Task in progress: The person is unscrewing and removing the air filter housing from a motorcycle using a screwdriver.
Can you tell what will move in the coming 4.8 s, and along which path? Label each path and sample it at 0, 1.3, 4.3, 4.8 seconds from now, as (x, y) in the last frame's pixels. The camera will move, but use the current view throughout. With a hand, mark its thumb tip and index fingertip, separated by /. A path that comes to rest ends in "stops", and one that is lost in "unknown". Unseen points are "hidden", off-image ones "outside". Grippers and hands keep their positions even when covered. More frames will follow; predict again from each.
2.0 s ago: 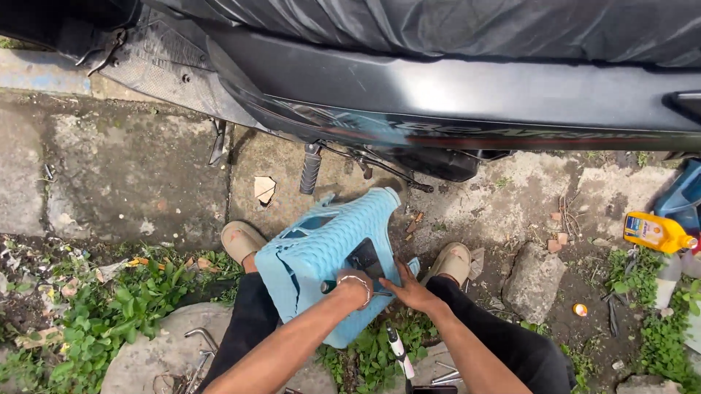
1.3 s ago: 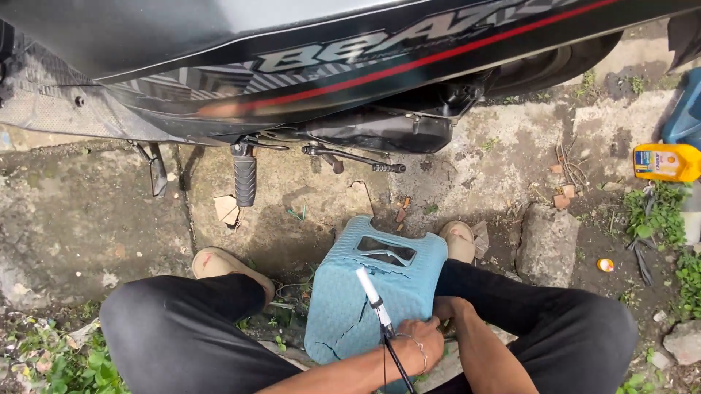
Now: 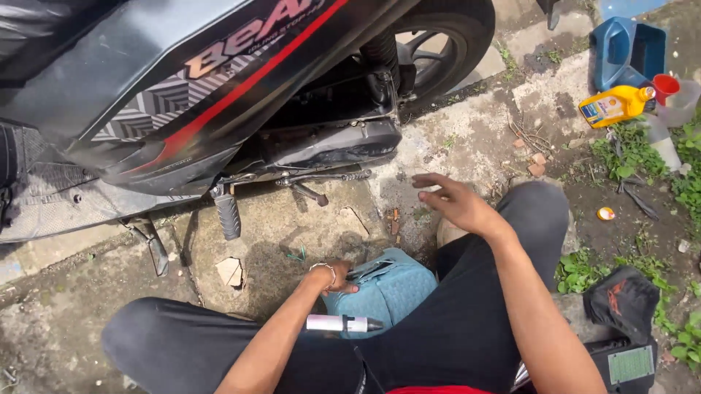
light blue plastic stool: (383, 291) (354, 279) stops
left hand: (360, 289)/(346, 273) (479, 279)/(479, 265) (280, 378)/(299, 348) outside
right hand: (421, 195)/(414, 180) (602, 343)/(602, 337) unknown

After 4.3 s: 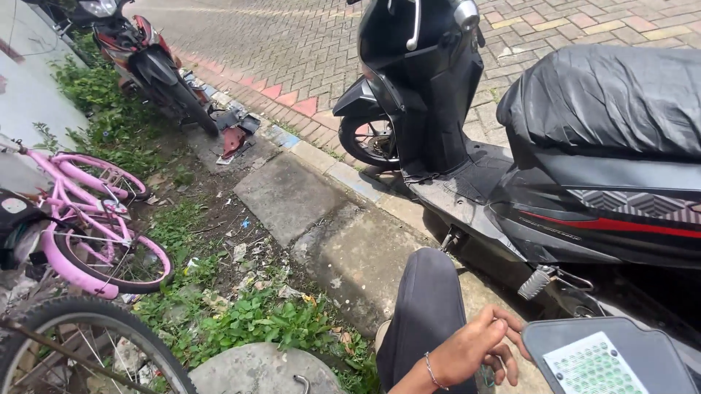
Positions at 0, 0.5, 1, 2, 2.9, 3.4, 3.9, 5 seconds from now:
green-handled screwdriver: hidden hidden outside outside outside outside outside (603, 278)
air filter with green mesh: hidden (529, 339) (491, 202) (513, 197) (537, 230) (579, 233) (629, 283) (656, 285)
left hand: (505, 319)/(519, 331) (472, 306)/(459, 337) (410, 234)/(442, 254) (425, 237)/(436, 255) (441, 285)/(445, 294) (458, 247)/(473, 296) (510, 275)/(507, 311) (538, 310)/(532, 336)

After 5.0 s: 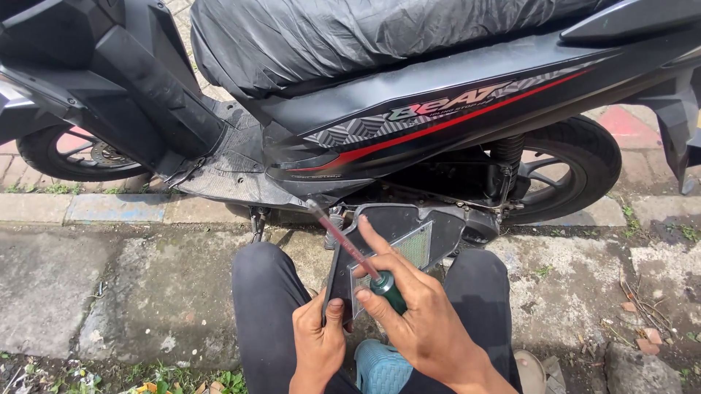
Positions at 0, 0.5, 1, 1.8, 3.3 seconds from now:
green-handled screwdriver: (359, 260) (440, 258) (360, 313) (419, 252) (554, 238)
air filter with green mesh: (396, 250) (390, 264) (392, 250) (380, 271) (411, 249)
left hand: (338, 299)/(348, 315) (342, 302)/(344, 312) (348, 305)/(345, 302) (325, 293)/(340, 304) unknown
right hand: (359, 293)/(354, 281) (397, 319)/(415, 242) (352, 357)/(395, 323) (432, 277)/(418, 259) (522, 260)/(509, 257)

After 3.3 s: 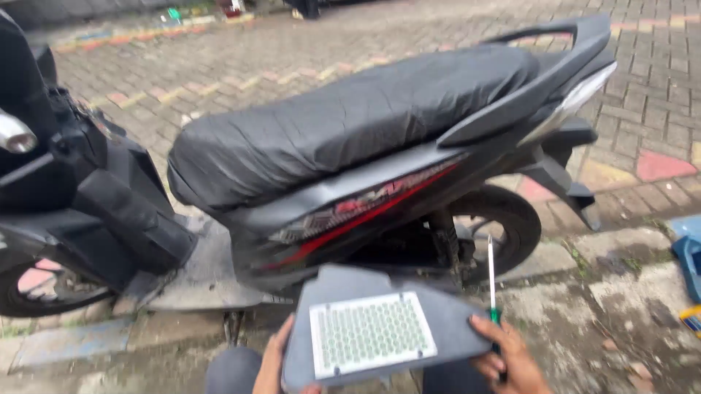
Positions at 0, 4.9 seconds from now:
green-handled screwdriver: (493, 293) outside
air filter with green mesh: (378, 328) (322, 356)
right hand: (473, 319)/(465, 319) outside

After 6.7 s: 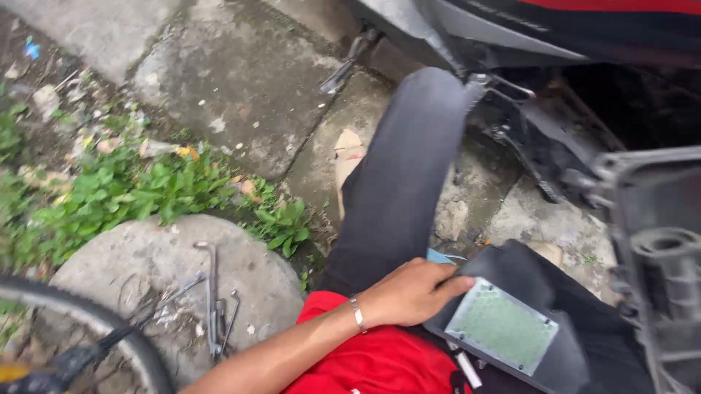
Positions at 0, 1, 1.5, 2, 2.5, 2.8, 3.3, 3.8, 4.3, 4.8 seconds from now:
air filter with green mesh: (506, 323) outside stops
black air filter housing cover: (657, 263) (613, 249) (625, 247) (639, 251) (630, 243) (621, 238) (629, 243) (654, 250) (588, 207) (576, 212)
left hand: (473, 280)/(434, 294) (542, 393)/(522, 360) (622, 289)/(623, 272) (642, 288)/(645, 286) (409, 215)/(407, 206) (398, 211)/(396, 188) (429, 183)/(428, 187) (468, 191)/(475, 198) (540, 183)/(559, 182) (580, 221)/(604, 207)
right hand: (675, 363)/(687, 356) (665, 380)/(666, 381) (659, 362)/(665, 359) (669, 363)/(670, 357) (656, 351)/(664, 348) (661, 352)/(665, 349) (668, 361)/(674, 362) (691, 377)/outside (657, 325)/(657, 323) (639, 312)/(644, 304)

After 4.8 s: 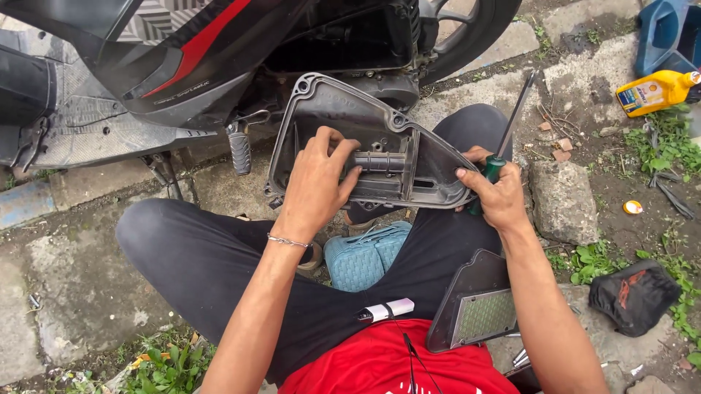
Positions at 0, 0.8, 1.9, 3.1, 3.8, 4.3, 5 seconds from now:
green-handled screwdriver: (504, 140) (496, 147) (444, 127) (424, 171) (443, 233) (489, 140) (531, 154)
black air filter housing cover: (370, 148) (373, 151) (340, 140) (319, 155) (324, 166) (349, 116) (428, 119)
left hand: (355, 169)/(356, 148) (299, 148)/(285, 154) (284, 161)/(263, 154) (300, 166)/(315, 155) (307, 161)/(322, 160) (309, 157)/(338, 156) (317, 207)/(319, 205)
right hand: (463, 169)/(464, 159) (451, 172)/(453, 161) (421, 168)/(425, 154) (395, 184)/(409, 190) (412, 220)/(427, 207) (440, 178)/(449, 170) (492, 195)/(502, 168)

